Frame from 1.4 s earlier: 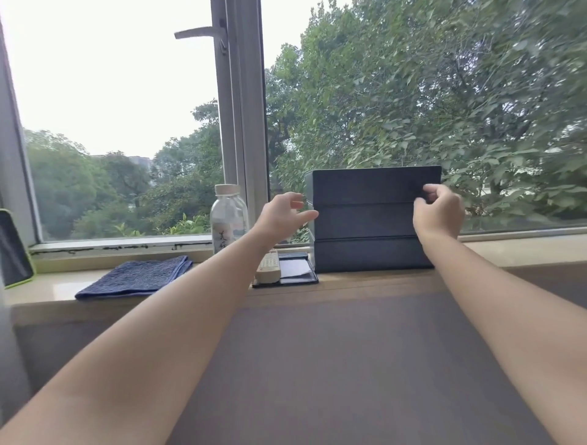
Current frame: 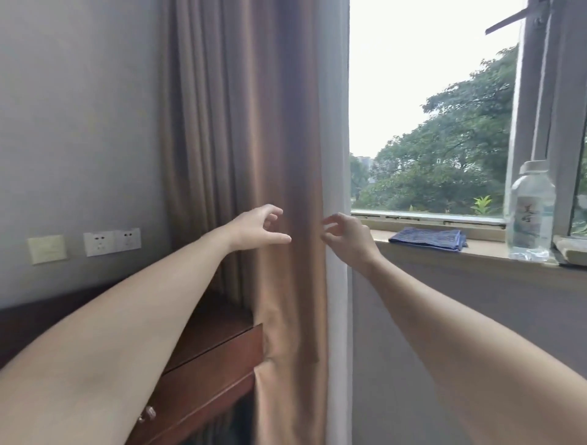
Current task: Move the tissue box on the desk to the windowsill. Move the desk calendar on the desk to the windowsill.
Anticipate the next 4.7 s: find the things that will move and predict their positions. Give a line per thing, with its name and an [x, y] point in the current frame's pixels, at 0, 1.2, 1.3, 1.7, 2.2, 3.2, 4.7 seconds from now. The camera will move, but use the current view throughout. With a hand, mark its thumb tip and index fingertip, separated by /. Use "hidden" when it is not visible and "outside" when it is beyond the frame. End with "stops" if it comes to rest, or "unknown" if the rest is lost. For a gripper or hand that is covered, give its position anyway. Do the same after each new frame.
left hand: [292, 239]/[284, 212] outside outside outside outside outside outside
right hand: [325, 234]/[319, 225] [61, 288]/[70, 257] [28, 301]/[38, 268] outside outside outside outside

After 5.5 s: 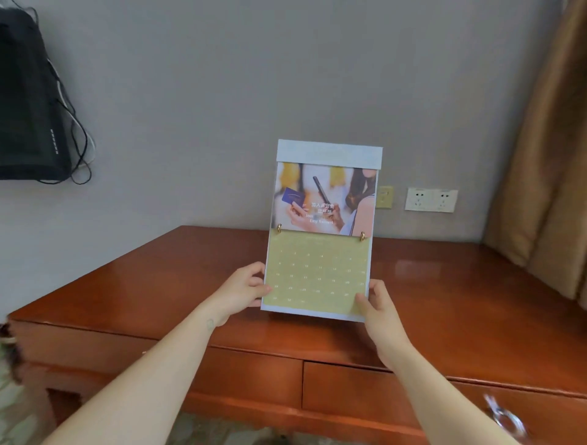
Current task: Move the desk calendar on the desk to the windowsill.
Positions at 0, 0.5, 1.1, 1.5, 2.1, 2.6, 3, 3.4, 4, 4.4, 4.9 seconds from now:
desk calendar with photo and yellow-green page: [322, 231] [502, 247] outside hidden hidden hidden hidden hidden hidden hidden hidden
left hand: [272, 288]/[274, 284] [419, 319]/[425, 297] outside outside unknown
right hand: [359, 293]/[354, 286] [570, 345]/[558, 323] outside unknown

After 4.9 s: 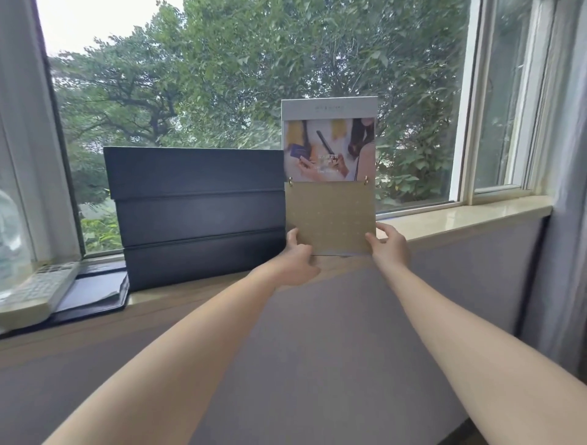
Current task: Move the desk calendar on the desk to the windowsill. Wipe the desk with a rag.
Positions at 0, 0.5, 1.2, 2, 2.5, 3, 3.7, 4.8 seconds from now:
left hand: [314, 267]/[309, 262] [320, 270]/[305, 263] [312, 279]/[316, 252] [95, 356]/[115, 305] outside outside outside unknown
right hand: [368, 233]/[372, 227] [381, 248]/[373, 237] [364, 267]/[353, 255] [182, 329]/[158, 319] outside outside outside unknown

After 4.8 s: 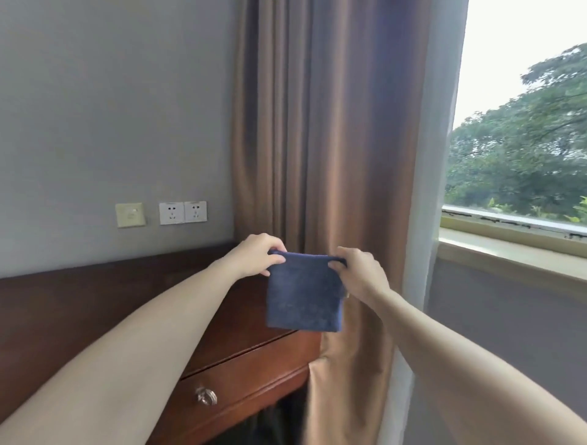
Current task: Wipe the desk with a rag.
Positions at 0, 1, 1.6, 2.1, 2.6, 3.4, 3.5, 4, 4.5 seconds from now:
folded blue rag: [305, 292] [271, 318] [277, 322] [269, 309] [247, 285] [223, 254] [223, 253] [226, 255] [238, 268]
left hand: [280, 259]/[286, 259] [262, 321]/[247, 300] [277, 322]/[261, 300] [266, 305]/[257, 289] [242, 280]/[236, 269] [218, 250]/[214, 244] [218, 249]/[214, 244] [223, 251]/[217, 245] [236, 265]/[230, 257]
right hand: [334, 261]/[333, 267] [284, 303]/[274, 293] [281, 309]/[280, 295] [273, 298]/[274, 284] [250, 276]/[250, 266] [226, 247]/[227, 242] [226, 245]/[227, 241] [229, 248]/[231, 243] [242, 261]/[245, 254]

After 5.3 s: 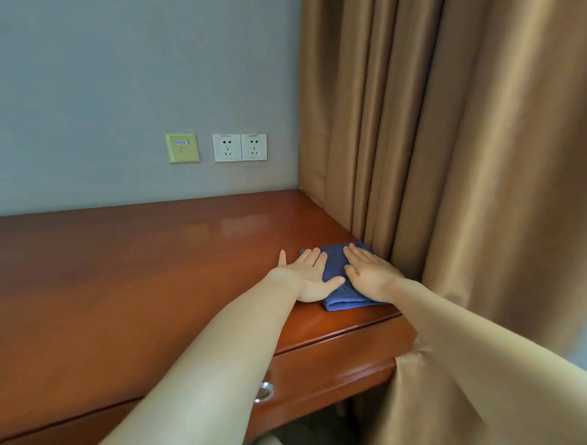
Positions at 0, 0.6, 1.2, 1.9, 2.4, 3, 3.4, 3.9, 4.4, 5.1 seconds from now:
folded blue rag: [338, 275] [358, 326] [322, 336] [289, 270] [270, 230] [256, 204] [257, 202] [284, 202] [247, 206] [234, 226]
left hand: [341, 276]/[323, 250] [356, 340]/[338, 287] [308, 318]/[296, 288] [280, 259]/[274, 241] [262, 219]/[258, 209] [249, 196]/[245, 190] [250, 195]/[246, 187] [276, 195]/[274, 188] [239, 198]/[237, 191] [225, 218]/[223, 209]
right hand: [347, 263]/[347, 244] [369, 305]/[365, 278] [321, 310]/[319, 283] [290, 255]/[289, 239] [270, 217]/[270, 208] [256, 194]/[256, 188] [257, 193]/[258, 187] [284, 193]/[287, 187] [249, 197]/[251, 189] [236, 215]/[237, 206]

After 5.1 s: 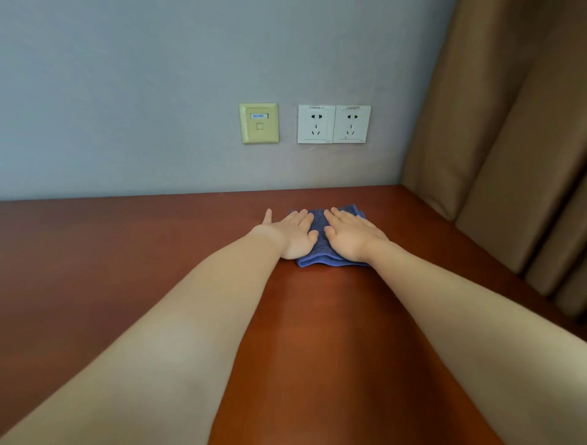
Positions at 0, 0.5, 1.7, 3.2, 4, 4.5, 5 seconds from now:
folded blue rag: [323, 239] [329, 302] outside outside [292, 307] [293, 238] [304, 207]
left hand: [313, 228]/[309, 212] [318, 295]/[309, 263] outside [297, 441]/[281, 363] [279, 290]/[272, 259] [285, 224]/[279, 208] [297, 196]/[291, 184]
right hand: [327, 224]/[326, 208] [335, 284]/[331, 254] outside/[352, 431] [320, 423]/[321, 351] [295, 286]/[299, 255] [296, 223]/[298, 206] [306, 195]/[308, 184]

